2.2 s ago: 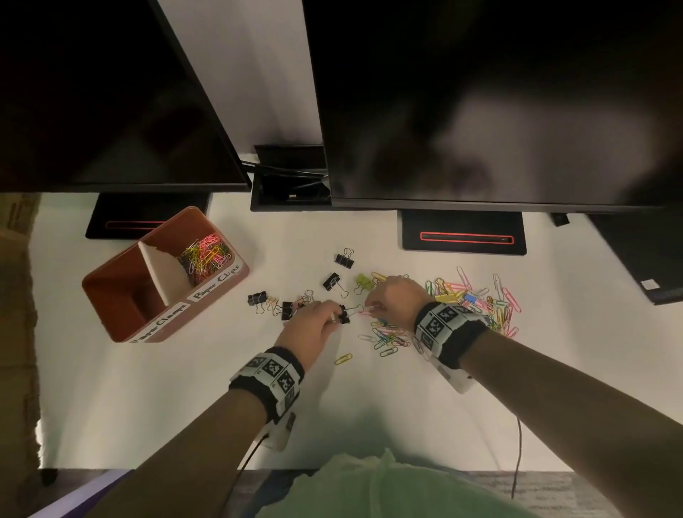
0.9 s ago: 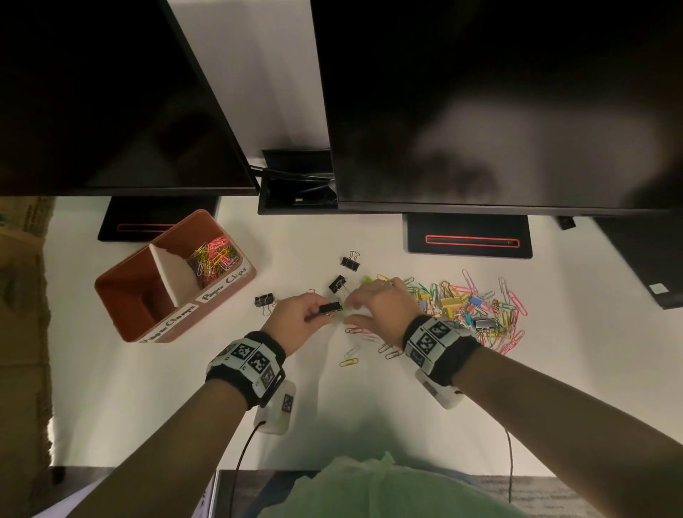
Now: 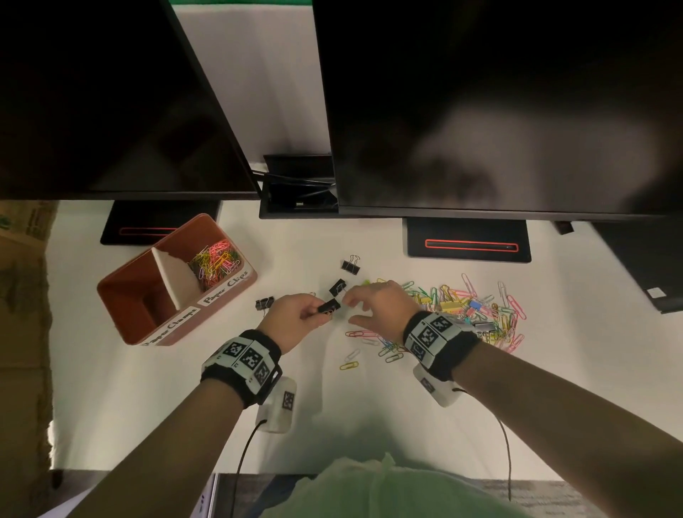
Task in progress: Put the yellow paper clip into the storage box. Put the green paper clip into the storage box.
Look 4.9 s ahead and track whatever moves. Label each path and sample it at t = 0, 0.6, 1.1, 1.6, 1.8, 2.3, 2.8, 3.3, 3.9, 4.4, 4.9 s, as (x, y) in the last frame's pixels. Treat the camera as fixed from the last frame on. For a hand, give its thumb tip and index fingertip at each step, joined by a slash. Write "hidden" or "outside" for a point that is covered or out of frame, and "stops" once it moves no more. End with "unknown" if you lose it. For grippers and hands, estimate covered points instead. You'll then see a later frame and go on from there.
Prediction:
yellow paper clip: (349, 365) (349, 365) (349, 365) (351, 359) (352, 356) (353, 345) (350, 345) (337, 348) (187, 258) hidden hidden
pink paper clip: (355, 334) (355, 334) (353, 337) (361, 341) (364, 342) (373, 346) (369, 347) (363, 353) (196, 251) hidden hidden
left hand: (327, 317)/(328, 306) (334, 329)/(328, 316) (327, 332)/(326, 334) (355, 364)/(358, 325) (352, 359)/(354, 324) (349, 343)/(348, 340) (347, 341)/(346, 337) (325, 346)/(332, 340) (195, 268)/(190, 261) (285, 290)/(289, 278) (381, 339)/(380, 335)
right hand: (348, 317)/(344, 301) (368, 341)/(361, 322) (368, 332)/(368, 335) (393, 362)/(378, 338) (386, 354)/(380, 329) (383, 342)/(383, 346) (381, 345)/(376, 342) (365, 349)/(368, 349) (206, 254)/(206, 247) (332, 288)/(327, 284) (438, 304)/(429, 291)

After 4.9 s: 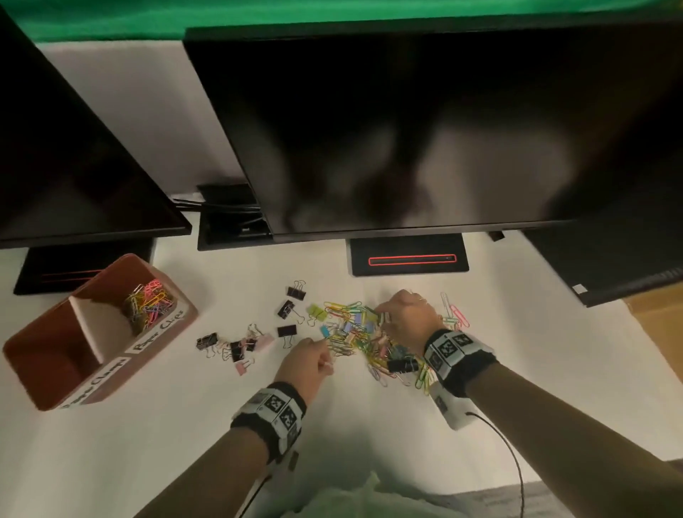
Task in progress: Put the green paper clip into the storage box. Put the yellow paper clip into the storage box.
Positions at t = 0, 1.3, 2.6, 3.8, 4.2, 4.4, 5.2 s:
green and yellow paper clips: hidden (364, 307) (373, 332) (332, 301) (127, 283) hidden hidden
left hand: (330, 365)/(329, 360) (344, 316)/(343, 318) (336, 332)/(342, 311) (291, 304)/(290, 302) (100, 292)/(91, 293) (64, 279)/(88, 282) (320, 356)/(317, 340)
right hand: (384, 322)/(375, 310) (380, 312)/(375, 309) (380, 328)/(379, 328) (340, 304)/(336, 300) (129, 291)/(124, 281) (97, 292)/(106, 272) (371, 365)/(363, 354)

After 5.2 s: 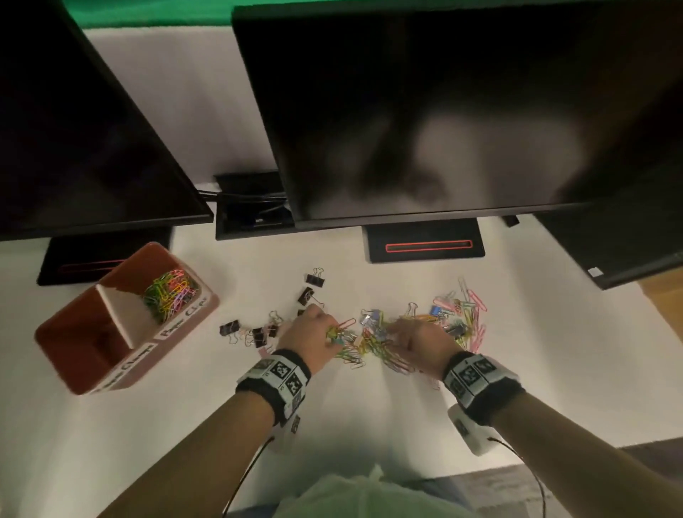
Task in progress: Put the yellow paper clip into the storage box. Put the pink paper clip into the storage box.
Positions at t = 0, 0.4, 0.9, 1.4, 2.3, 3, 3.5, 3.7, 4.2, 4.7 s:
yellow paper clip: hidden hidden hidden hidden (354, 353) (300, 327) (134, 292) hidden hidden hidden
green and yellow paper clips: hidden hidden (380, 327) (384, 327) (384, 348) (337, 308) (142, 279) hidden hidden hidden
left hand: (342, 340)/(338, 324) (340, 345)/(332, 310) (336, 322)/(343, 315) (335, 321)/(337, 321) (352, 351)/(350, 345) (296, 333)/(297, 331) (143, 302)/(135, 292) (139, 300)/(140, 288) (330, 336)/(333, 318) (346, 322)/(352, 309)
right hand: (392, 348)/(383, 338) (382, 356)/(381, 331) (392, 328)/(384, 324) (391, 331)/(382, 320) (389, 347)/(388, 344) (341, 311)/(341, 307) (141, 284)/(146, 266) (162, 282)/(166, 271) (380, 360)/(380, 343) (391, 344)/(387, 336)

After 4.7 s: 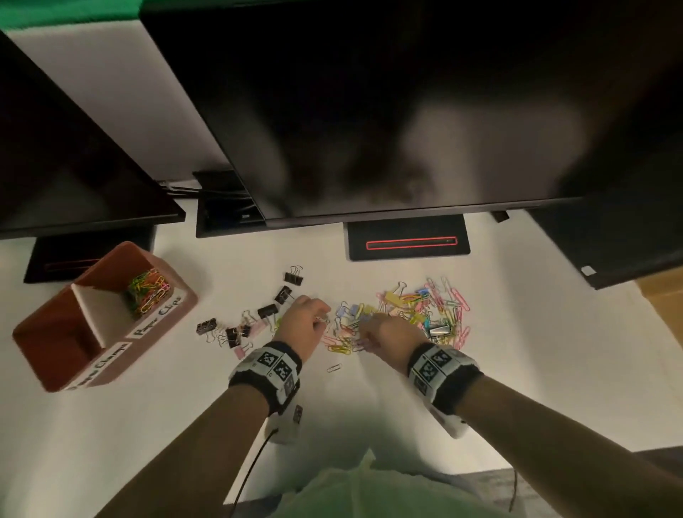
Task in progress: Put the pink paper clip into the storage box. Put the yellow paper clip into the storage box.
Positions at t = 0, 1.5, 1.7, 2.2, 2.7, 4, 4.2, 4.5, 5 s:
pink paper clip: hidden (332, 337) (332, 334) (338, 353) (341, 345) (122, 280) hidden hidden hidden
left hand: (322, 322)/(329, 309) (327, 330)/(327, 330) (324, 332)/(324, 335) (337, 356)/(341, 340) (333, 345)/(331, 345) (112, 285)/(124, 276) (178, 297)/(186, 290) (308, 328)/(308, 308) (332, 320)/(331, 313)
right hand: (368, 345)/(365, 337) (359, 308)/(362, 308) (362, 314)/(368, 314) (372, 340)/(363, 335) (375, 334)/(375, 338) (123, 283)/(120, 265) (229, 291)/(225, 285) (366, 347)/(367, 330) (382, 351)/(381, 348)

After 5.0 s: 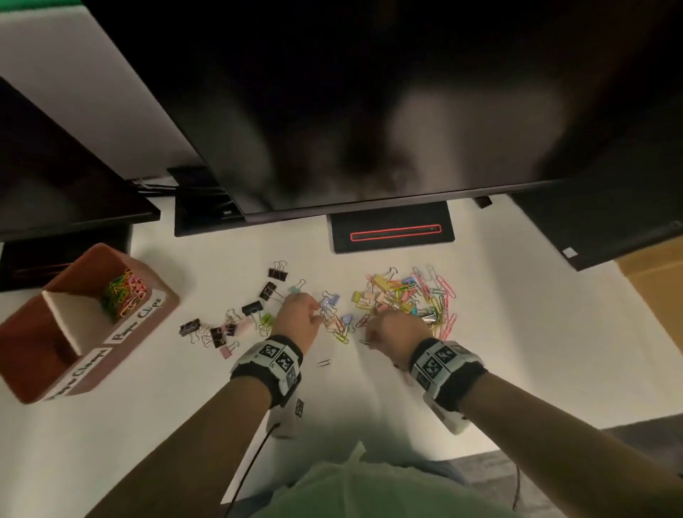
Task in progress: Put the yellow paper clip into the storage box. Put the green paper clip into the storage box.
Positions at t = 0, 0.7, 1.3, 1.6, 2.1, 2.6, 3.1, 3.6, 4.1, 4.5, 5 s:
yellow paper clip: (339, 336) (339, 336) (339, 336) (339, 336) (339, 336) (341, 339) (343, 333) (358, 329) (365, 329) (307, 313) (94, 283)
dark green paper clip: hidden (358, 329) (362, 320) (357, 325) (345, 330) (373, 314) (374, 346) (372, 343) (378, 343) (359, 325) (104, 284)
left hand: (318, 314)/(317, 307) (318, 317)/(319, 313) (297, 309)/(299, 294) (315, 315)/(306, 307) (312, 321)/(313, 320) (337, 337)/(336, 339) (334, 328)/(336, 326) (345, 328)/(347, 326) (356, 326)/(355, 323) (303, 316)/(304, 319) (85, 296)/(92, 292)
right hand: (370, 342)/(369, 339) (366, 323)/(366, 326) (365, 316)/(346, 303) (362, 324)/(346, 309) (354, 323)/(354, 326) (382, 314)/(380, 315) (384, 341)/(387, 343) (379, 340)/(377, 337) (390, 338)/(387, 339) (367, 323)/(367, 326) (112, 286)/(112, 287)

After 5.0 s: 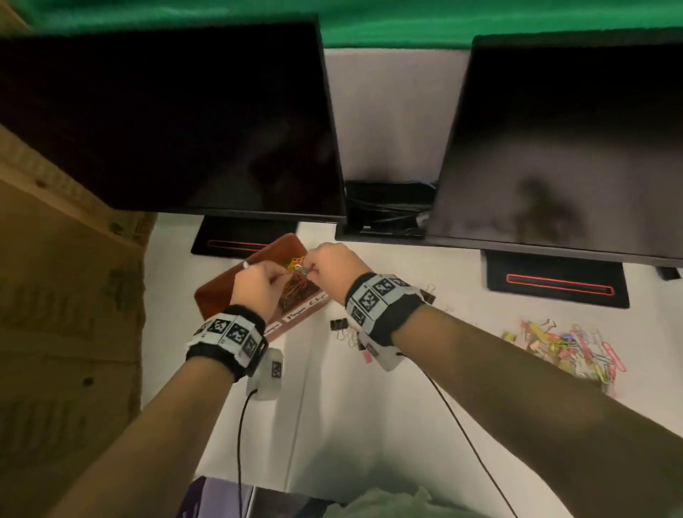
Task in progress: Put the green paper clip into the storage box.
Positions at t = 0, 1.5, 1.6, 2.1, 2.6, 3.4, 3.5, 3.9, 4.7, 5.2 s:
black binder clip: (611, 428) (611, 428) (611, 428) (606, 420) (596, 393) (662, 382) stops
green paper clip: hidden hidden hidden (569, 416) (568, 411) (580, 411) (579, 415) (551, 422) (567, 404) (549, 387)
left hand: (285, 275)/(289, 273) (470, 391)/(473, 394) (493, 394)/(498, 384) (524, 402)/(525, 399) (510, 394)/(513, 394) (528, 392)/(527, 386) (525, 391)/(523, 384) (510, 384)/(507, 383) (515, 361)/(509, 362) (498, 379)/(496, 378)
right hand: (312, 272)/(307, 272) (576, 432)/(563, 404) (589, 431)/(572, 400) (573, 417)/(567, 409) (580, 420)/(569, 400) (596, 413)/(585, 410) (593, 415)/(582, 410) (564, 420)/(544, 407) (573, 409)/(555, 379) (557, 389)/(548, 383)

